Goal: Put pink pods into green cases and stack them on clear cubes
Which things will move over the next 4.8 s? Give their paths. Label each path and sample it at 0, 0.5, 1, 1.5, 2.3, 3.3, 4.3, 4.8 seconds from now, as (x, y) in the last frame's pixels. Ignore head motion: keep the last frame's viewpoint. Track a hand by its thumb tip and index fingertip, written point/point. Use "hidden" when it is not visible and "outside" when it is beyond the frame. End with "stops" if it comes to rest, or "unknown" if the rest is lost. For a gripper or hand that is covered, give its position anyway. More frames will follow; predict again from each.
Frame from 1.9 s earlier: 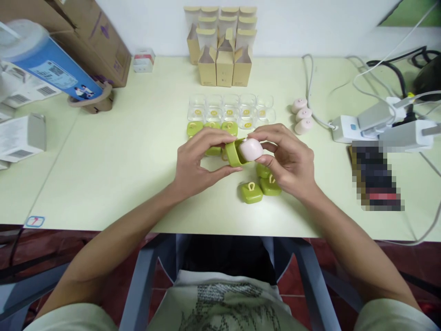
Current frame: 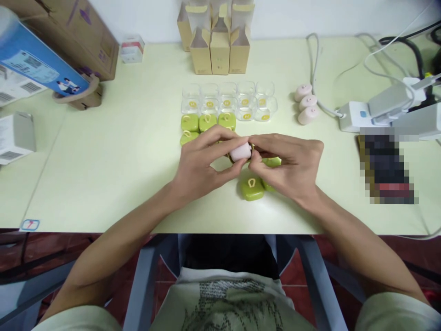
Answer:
green case with loop: (248, 153) (248, 141) (254, 130) (252, 124) (246, 121) stops
green case with loop: (253, 188) (253, 188) (253, 188) (253, 188) (253, 188) (253, 188) (254, 195) (239, 166)
pink pod: (240, 153) (235, 139) (242, 132) hidden hidden hidden hidden hidden
pink pod: (308, 115) (308, 115) (308, 115) (308, 115) (308, 115) (308, 115) (298, 101) (270, 115)
left hand: (245, 159)/(254, 144) (241, 154)/(241, 123) (249, 174)/(245, 108) (172, 103)/(166, 106) (188, 118)/(180, 118) (187, 116)/(180, 117) (239, 191)/(258, 193) (234, 179)/(249, 156)
right hand: (253, 152)/(236, 150) (235, 158)/(232, 128) (250, 145)/(256, 107) (260, 131)/(248, 116) (250, 131)/(239, 117) (251, 124)/(246, 111) (290, 99)/(298, 92) (268, 121)/(260, 97)

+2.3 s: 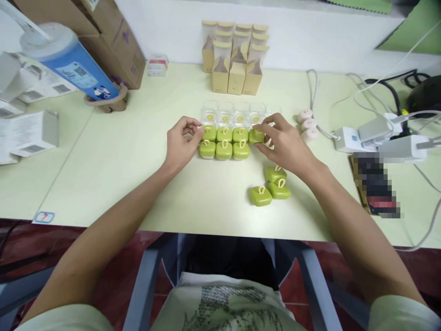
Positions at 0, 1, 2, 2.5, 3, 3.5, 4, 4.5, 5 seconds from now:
green case with loop: (260, 196) (260, 196) (262, 201) (253, 172) (238, 149) (241, 156) (240, 158) (240, 163) (238, 162)
pink pod: (310, 133) (310, 133) (304, 123) (281, 133) (268, 149) (270, 148) (255, 158) (251, 160) (250, 159)
left hand: (207, 128)/(199, 128) (206, 127)/(198, 126) (248, 196)/(266, 199) (248, 184)/(264, 165) (238, 164)/(237, 132) (243, 170)/(249, 143) (243, 175)/(250, 144) (248, 186)/(248, 153) (252, 181)/(245, 151)
right hand: (259, 143)/(250, 131) (261, 138)/(257, 127) (299, 122)/(305, 116) (283, 137)/(273, 117) (270, 159)/(264, 139) (271, 162)/(264, 133) (255, 169)/(256, 147) (254, 168)/(247, 149) (252, 167)/(244, 146)

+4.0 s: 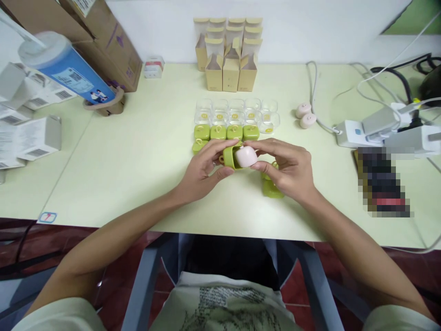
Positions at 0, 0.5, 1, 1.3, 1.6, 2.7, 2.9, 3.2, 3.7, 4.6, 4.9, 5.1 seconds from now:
green case with loop: (231, 157) (232, 162) (229, 161) (225, 163) (246, 165) (244, 163) (244, 159) (257, 147) (259, 146) (250, 148) stops
pink pod: (246, 156) (243, 159) (243, 158) (237, 163) (237, 164) (237, 163) (234, 157) (246, 145) hidden hidden hidden hidden
left hand: (235, 174)/(240, 142) (240, 186)/(238, 151) (243, 180)/(236, 150) (241, 171)/(243, 155) (244, 176)/(248, 154) (242, 175)/(244, 154) (236, 169)/(242, 145) (245, 185)/(251, 147) (196, 131)/(199, 131) (189, 140)/(194, 132) (187, 128)/(188, 128) (205, 152)/(213, 149)
right hand: (245, 168)/(244, 145) (244, 167)/(237, 148) (244, 166)/(235, 145) (244, 171)/(231, 157) (249, 170)/(233, 157) (247, 166)/(234, 159) (235, 174)/(233, 146) (243, 161)/(255, 137) (261, 157)/(256, 140) (256, 156)/(248, 134) (286, 127)/(281, 118) (308, 125)/(314, 106)

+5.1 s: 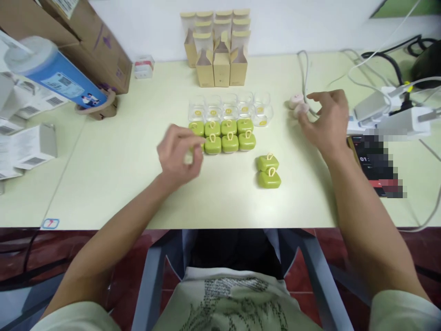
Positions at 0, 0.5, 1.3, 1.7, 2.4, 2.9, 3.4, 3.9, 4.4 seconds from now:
green case with loop: (269, 179) (253, 172) (220, 156) (222, 165) (235, 156) (240, 158) (254, 129) (264, 129) (261, 128)
pink pod: (301, 109) (326, 94) (234, 151) (230, 157) (226, 155) (230, 158) (243, 128) hidden hidden
left hand: (200, 147)/(207, 144) (278, 187)/(281, 188) (230, 173)/(229, 136) (239, 177)/(229, 150) (237, 165)/(236, 147) (240, 168)/(243, 150) (238, 171)/(248, 153) (189, 128)/(183, 122) (189, 127)/(186, 124)
right hand: (301, 115)/(306, 96) (277, 112)/(282, 95) (238, 166)/(234, 144) (233, 168)/(229, 149) (233, 165)/(228, 151) (241, 162)/(230, 153) (243, 147)/(254, 121) (266, 137)/(262, 122) (262, 137)/(256, 127)

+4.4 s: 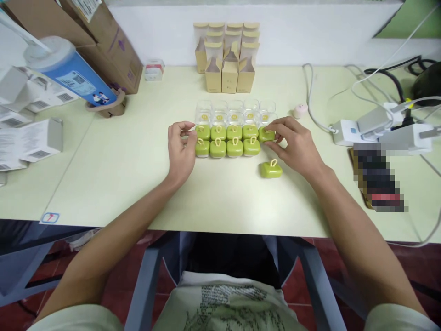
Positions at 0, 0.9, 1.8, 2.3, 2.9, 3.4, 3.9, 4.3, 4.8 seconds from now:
green case with loop: (271, 169) (272, 165) (232, 149) (233, 159) (236, 166) (235, 164) (247, 158) (250, 161) (250, 163)
pink pod: (300, 111) (300, 113) (260, 139) (246, 156) (249, 161) (241, 156) (240, 156) (243, 160) (244, 161)
left hand: (195, 130)/(192, 127) (269, 182)/(280, 182) (239, 161)/(234, 134) (246, 176)/(242, 144) (251, 185)/(243, 152) (250, 177)/(243, 141) (245, 167)/(250, 146) (246, 171)/(253, 150) (244, 168)/(255, 152)
right hand: (266, 143)/(260, 133) (283, 122)/(291, 105) (263, 152)/(263, 126) (246, 167)/(245, 148) (248, 170)/(246, 153) (240, 169)/(230, 145) (245, 167)/(235, 149) (249, 166)/(235, 159) (248, 167)/(235, 163)

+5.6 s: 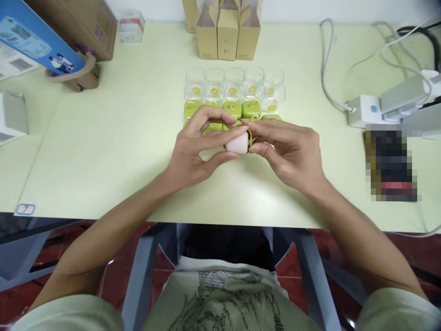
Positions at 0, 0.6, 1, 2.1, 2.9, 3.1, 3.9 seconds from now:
green case with loop: (248, 140) (248, 140) (245, 140) (250, 166) (252, 166) (252, 164) (298, 114)
pink pod: (237, 142) (236, 143) (235, 141) (244, 161) (246, 162) (245, 160) (283, 116)
left hand: (238, 159)/(244, 131) (239, 157)/(244, 131) (239, 158)/(248, 134) (249, 172)/(253, 157) (251, 173)/(256, 159) (252, 172)/(256, 156) (200, 110)/(201, 112)
right hand: (243, 150)/(233, 131) (245, 153)/(237, 128) (245, 149)/(234, 125) (267, 134)/(263, 117) (272, 123)/(270, 102) (270, 123)/(272, 98) (280, 135)/(285, 104)

